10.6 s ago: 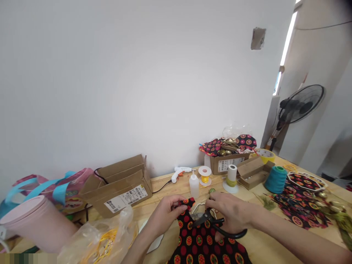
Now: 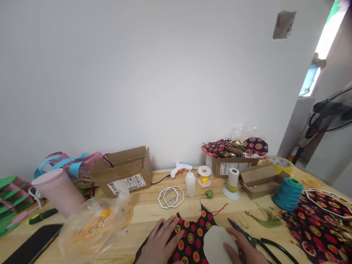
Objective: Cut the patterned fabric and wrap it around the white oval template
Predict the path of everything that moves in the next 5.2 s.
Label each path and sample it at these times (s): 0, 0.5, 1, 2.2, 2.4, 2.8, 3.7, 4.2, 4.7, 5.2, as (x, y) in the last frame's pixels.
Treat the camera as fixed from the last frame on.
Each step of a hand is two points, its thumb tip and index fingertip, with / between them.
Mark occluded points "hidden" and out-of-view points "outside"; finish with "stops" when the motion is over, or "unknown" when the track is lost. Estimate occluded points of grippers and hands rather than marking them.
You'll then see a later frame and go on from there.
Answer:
black patterned fabric piece: (191, 239) (178, 246) hidden (184, 241) (183, 240) (182, 246) (192, 261) (189, 254) (189, 249) (190, 246)
white oval template: (220, 247) (176, 223) (173, 235) (170, 236) (168, 236) (168, 236) (170, 234) (169, 235) (167, 233) (167, 223)
left hand: (179, 260)/(185, 233) outside/(214, 243) unknown
right hand: (226, 241)/(223, 231) (183, 213)/(182, 205) (180, 232)/(177, 216) (180, 253)/(165, 217) (179, 250)/(166, 215) (180, 242)/(172, 213) (182, 209)/(183, 215) (175, 223)/(180, 209) (176, 222)/(181, 210) (178, 220)/(182, 207)

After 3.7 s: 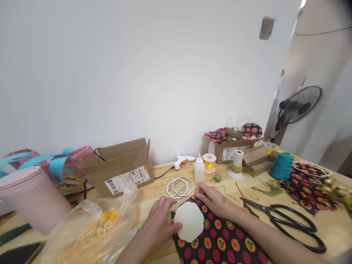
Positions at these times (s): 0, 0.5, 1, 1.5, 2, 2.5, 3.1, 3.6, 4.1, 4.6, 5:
black patterned fabric piece: (219, 239) (215, 232) (216, 226) (215, 224) (183, 201) (205, 203) (203, 208) (199, 207) (201, 210) stops
white oval template: (189, 221) (189, 220) (189, 217) (186, 207) (162, 205) (187, 221) (192, 231) (191, 231) (193, 234) (204, 239) (205, 241)
left hand: (179, 223)/(178, 203) (181, 221)/(178, 194) (192, 213)/(193, 211) (195, 207)/(194, 211) (169, 195)/(170, 193) (185, 214)/(191, 209) (185, 210)/(198, 212) (188, 214)/(193, 213) (190, 219)/(192, 219) (194, 220)/(199, 223) (195, 223)/(198, 220)
right hand: (198, 192)/(199, 198) (195, 206)/(197, 192) (196, 205)/(198, 192) (197, 203)/(198, 190) (205, 224)/(190, 218) (198, 238)/(187, 230) (215, 233)/(197, 233) (228, 226)/(209, 223) (284, 218)/(275, 209) (229, 247)/(223, 219) (223, 235)/(219, 216)

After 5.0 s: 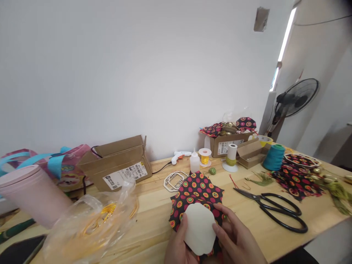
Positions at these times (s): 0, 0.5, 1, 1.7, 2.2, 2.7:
left hand: (189, 213)/(193, 211) (197, 217)/(191, 208) (199, 218)/(190, 206) (200, 216)/(199, 209) (201, 219)/(193, 207) (199, 220)/(193, 211)
right hand: (214, 222)/(212, 206) (215, 223)/(215, 206) (217, 221)/(216, 206) (218, 221)/(216, 204) (215, 225)/(214, 205) (286, 210)/(271, 198)

